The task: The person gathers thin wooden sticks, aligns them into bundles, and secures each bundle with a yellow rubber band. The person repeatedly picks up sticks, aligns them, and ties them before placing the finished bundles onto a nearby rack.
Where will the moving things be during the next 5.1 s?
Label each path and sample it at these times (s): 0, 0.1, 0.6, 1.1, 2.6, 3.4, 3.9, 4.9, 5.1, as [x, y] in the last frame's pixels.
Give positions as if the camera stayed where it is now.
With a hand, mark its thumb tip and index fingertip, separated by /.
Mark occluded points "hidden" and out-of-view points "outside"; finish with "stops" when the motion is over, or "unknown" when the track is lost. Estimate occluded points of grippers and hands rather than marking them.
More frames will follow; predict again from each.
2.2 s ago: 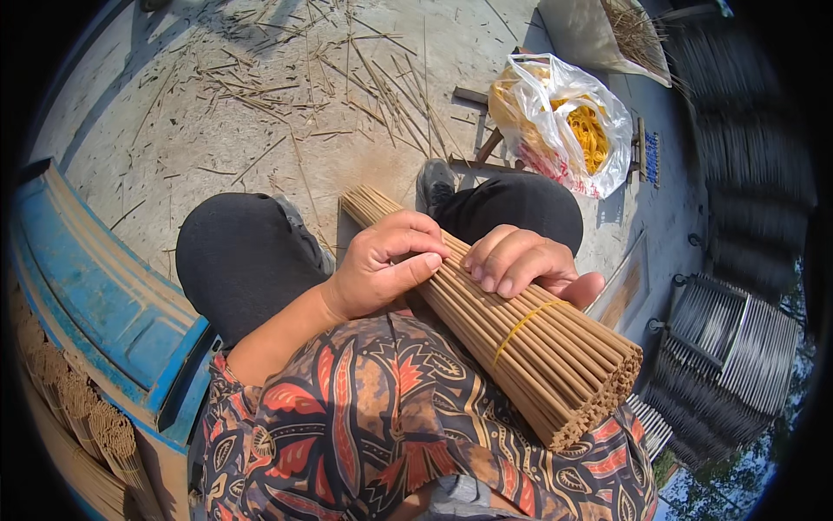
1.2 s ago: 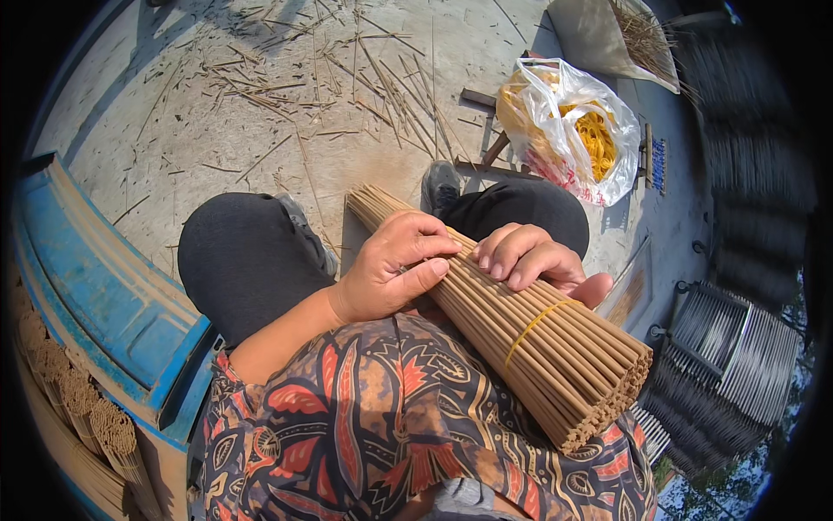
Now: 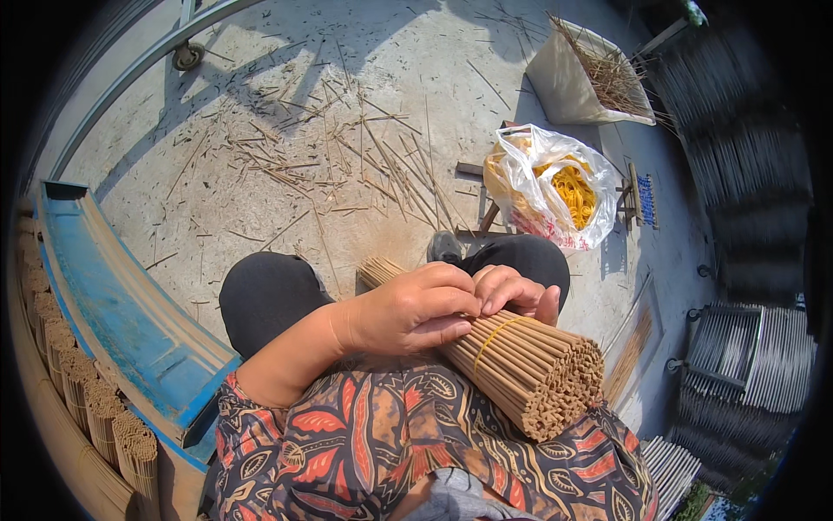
bundle of thin wooden sticks: [495, 345] [490, 335] [462, 287] [438, 253] [640, 219] [433, 217] [393, 299] [322, 274] [327, 273]
left hand: [460, 337]/[479, 314] [449, 362]/[482, 289] [458, 336]/[448, 236] [422, 302]/[389, 236] [605, 458]/[705, 196] [451, 292]/[385, 175] [425, 369]/[315, 206] [161, 243]/[228, 182] [173, 212]/[265, 183]
right hand: [566, 287]/[488, 317] [566, 275]/[495, 294] [527, 210]/[483, 206] [415, 313]/[400, 270] [694, 285]/[694, 177] [397, 299]/[418, 193] [404, 394]/[414, 187] [560, 194]/[561, 191] [556, 196]/[558, 193]

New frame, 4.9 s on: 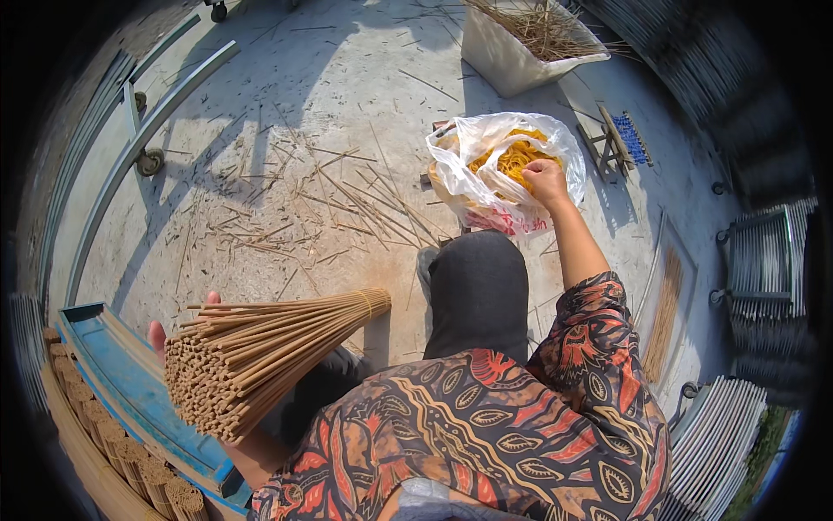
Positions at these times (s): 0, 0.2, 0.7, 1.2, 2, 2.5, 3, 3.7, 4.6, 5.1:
bundle of thin wooden sticks: [267, 349] [264, 351] [266, 366] [337, 413] [324, 426] [331, 414] [285, 349] [306, 324] [302, 325] [300, 363]
yellow rubber band: hidden hidden [539, 145] [283, 332] [306, 336] [366, 393] [267, 406] [340, 313] [345, 306] [349, 332]
left hand: [151, 358]/[171, 309] [150, 337]/[187, 307] [203, 370]/[173, 308] [249, 374]/[281, 323] [345, 440]/[281, 375] [354, 445]/[281, 360] [319, 398]/[280, 317] [311, 355]/[292, 326] [350, 358]/[334, 324] [236, 344]/[245, 315]
right hand: [522, 173]/[524, 170] [518, 177]/[521, 174] [537, 147]/[536, 148] [297, 331]/[292, 325] [328, 331]/[339, 329] [439, 454]/[296, 254] [315, 455]/[290, 444] [528, 117]/[525, 112] [527, 156]/[529, 157] [517, 149]/[517, 148]

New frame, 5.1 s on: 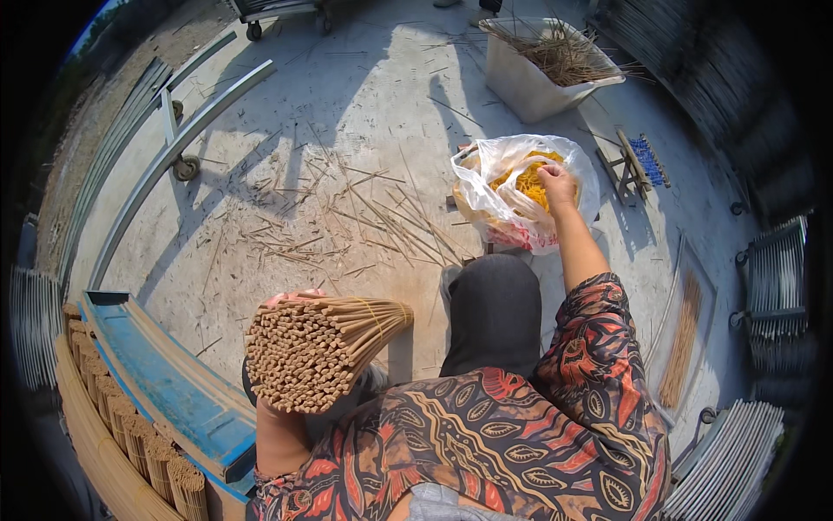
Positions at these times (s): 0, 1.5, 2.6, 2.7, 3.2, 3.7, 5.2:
bundle of thin wooden sticks: [325, 344] [335, 362] [350, 332] [347, 329] [332, 316] [355, 291] [354, 270]
yellow rubber band: [538, 169] [298, 275] [381, 320] [336, 321] [291, 301] [362, 328] hidden
left hand: [268, 320]/[280, 295] [345, 428]/[315, 290] [374, 368]/[338, 264] [386, 341]/[340, 258] [299, 337]/[329, 232] [336, 287]/[332, 267] [359, 290]/[363, 276]
right hand: [537, 171]/[537, 171] [312, 258]/[303, 249] [393, 397]/[272, 328] [378, 386]/[286, 369] [363, 377]/[299, 356] [369, 365]/[378, 229] [369, 331]/[380, 267]

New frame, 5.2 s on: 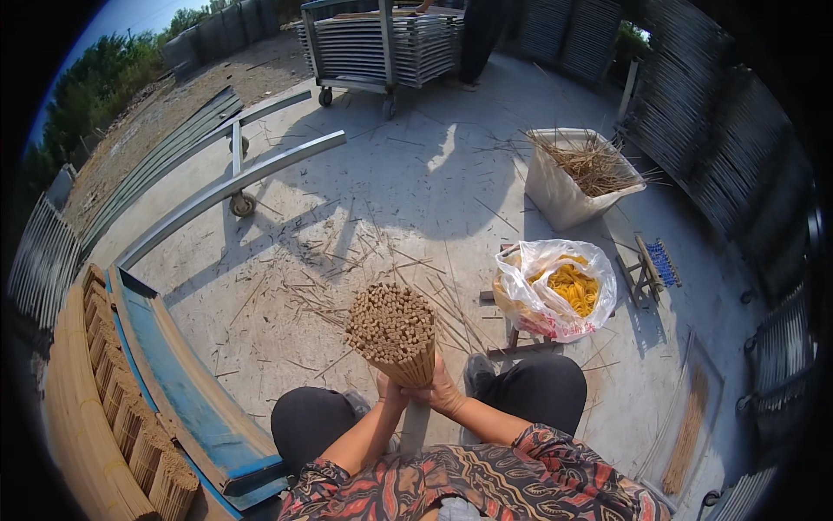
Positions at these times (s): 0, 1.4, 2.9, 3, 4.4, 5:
bundle of thin wooden sticks: [397, 339] [308, 125] [92, 324] [91, 318] [56, 323] [72, 280]
yellow rubber band: hidden [274, 43] [73, 260] [73, 256] [33, 268] [54, 208]
bundle of thin wooden sticks: [85, 417] [85, 417] [85, 417] [85, 417] [111, 390] [101, 376]
left hand: [398, 357]/[402, 347] [249, 171]/[273, 205] [131, 402]/[104, 403] [131, 397]/[108, 400] [149, 445]/[137, 454] [140, 426]/[122, 448]
right hand: [402, 395]/[421, 340] [305, 223]/[317, 231] [92, 339]/[111, 340] [89, 335]/[108, 335] [62, 328]/[78, 324] [77, 273]/[95, 272]

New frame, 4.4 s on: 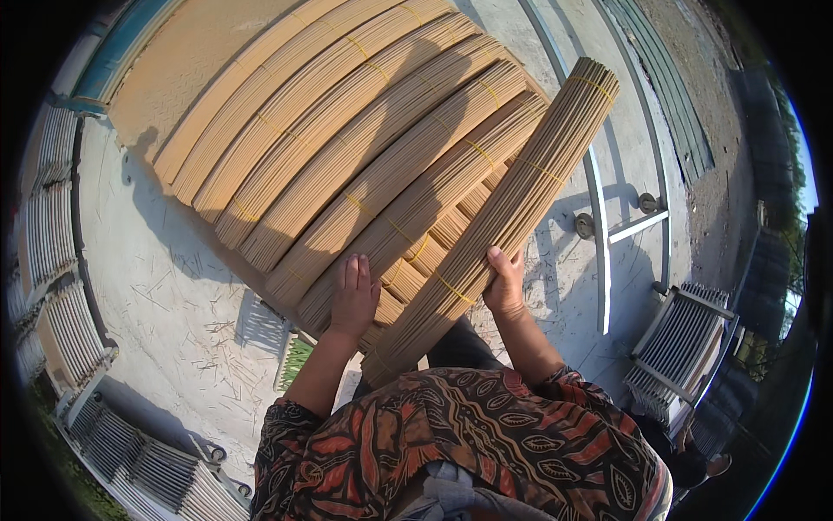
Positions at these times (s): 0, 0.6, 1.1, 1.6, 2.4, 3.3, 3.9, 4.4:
bundle of thin wooden sticks: [501, 228] [542, 251] [549, 243] [490, 225] [440, 211] [419, 205] stops
yellow rubber band: [596, 86] [657, 150] [648, 129] [599, 86] hidden hidden hidden hidden
bundle of thin wooden sticks: [423, 208] [437, 196] [457, 206] [446, 211] [520, 153] hidden hidden hidden
bundle of thin wooden sticks: [245, 94] [245, 94] [245, 94] [245, 94] [245, 94] [245, 94] [273, 64] [269, 57]
bundle of thin wooden sticks: [224, 78] [224, 78] [224, 78] [224, 78] [224, 78] [224, 78] [255, 55] [253, 54]
left hand: [379, 286]/[363, 256] [394, 270]/[364, 238] [408, 283]/[389, 251] [377, 260]/[382, 251] [375, 240]/[374, 207] [248, 130]/[229, 117] [225, 87]/[208, 81] unknown
right hand: [493, 250]/[497, 226] [546, 263]/[546, 242] [544, 268]/[543, 244] [506, 220]/[497, 201] [460, 186]/[460, 180] [391, 104]/[388, 96] [301, 68]/[292, 35] [287, 64]/[277, 32]

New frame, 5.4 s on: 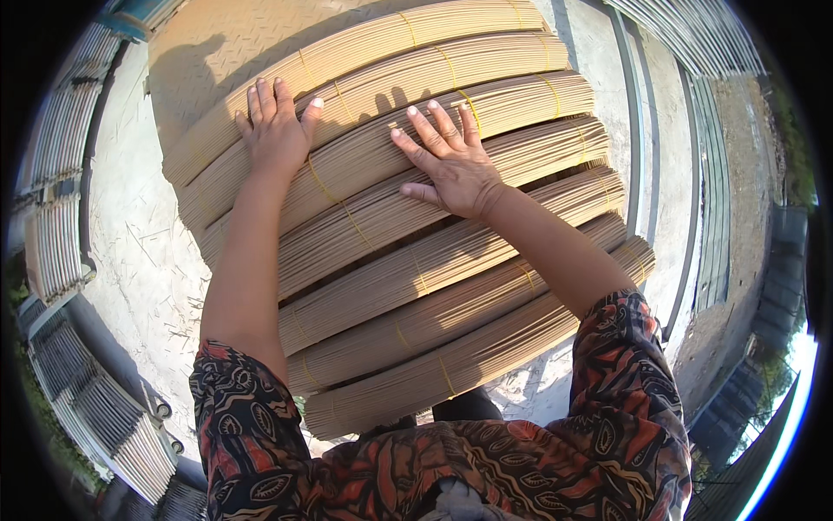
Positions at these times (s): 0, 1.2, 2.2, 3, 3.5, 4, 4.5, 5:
bundle of thin wooden sticks: [475, 358] [475, 358] [483, 343] [506, 322] [513, 312] [517, 317] stops
yellow rubber band: hidden [634, 262] [639, 261] [621, 245] [616, 242] [617, 245] [612, 248] [610, 256]
bundle of thin wooden sticks: [578, 361] [578, 361] [578, 361] [578, 361] [578, 361] [578, 361] [578, 361] [564, 376]
bundle of thin wooden sticks: [449, 317] [449, 317] [452, 301] [486, 284] [510, 285] [503, 292] stops
bundle of thin wooden sticks: [427, 267] [416, 251] [452, 225] stops
bundle of thin wooden sticks: [404, 206] [414, 185] stops
bundle of thin wooden sticks: [377, 150] [390, 130] stops
bundle of thin wooden sticks: [358, 98] [413, 84] stops
left hand: [315, 103]/[275, 82] [414, 283]/[402, 229] [418, 331]/[417, 289] [417, 326]/[424, 287] [439, 334]/[451, 302] [455, 378]/[453, 314] [454, 383]/[451, 316] [453, 378]/[456, 326]
right hand: [401, 190]/[392, 133] [478, 328]/[436, 274] [486, 371]/[486, 324] [652, 264]/[657, 265] [531, 339]/[518, 333] [517, 336]/[503, 326] [511, 359]/[498, 346] [507, 361]/[499, 344]

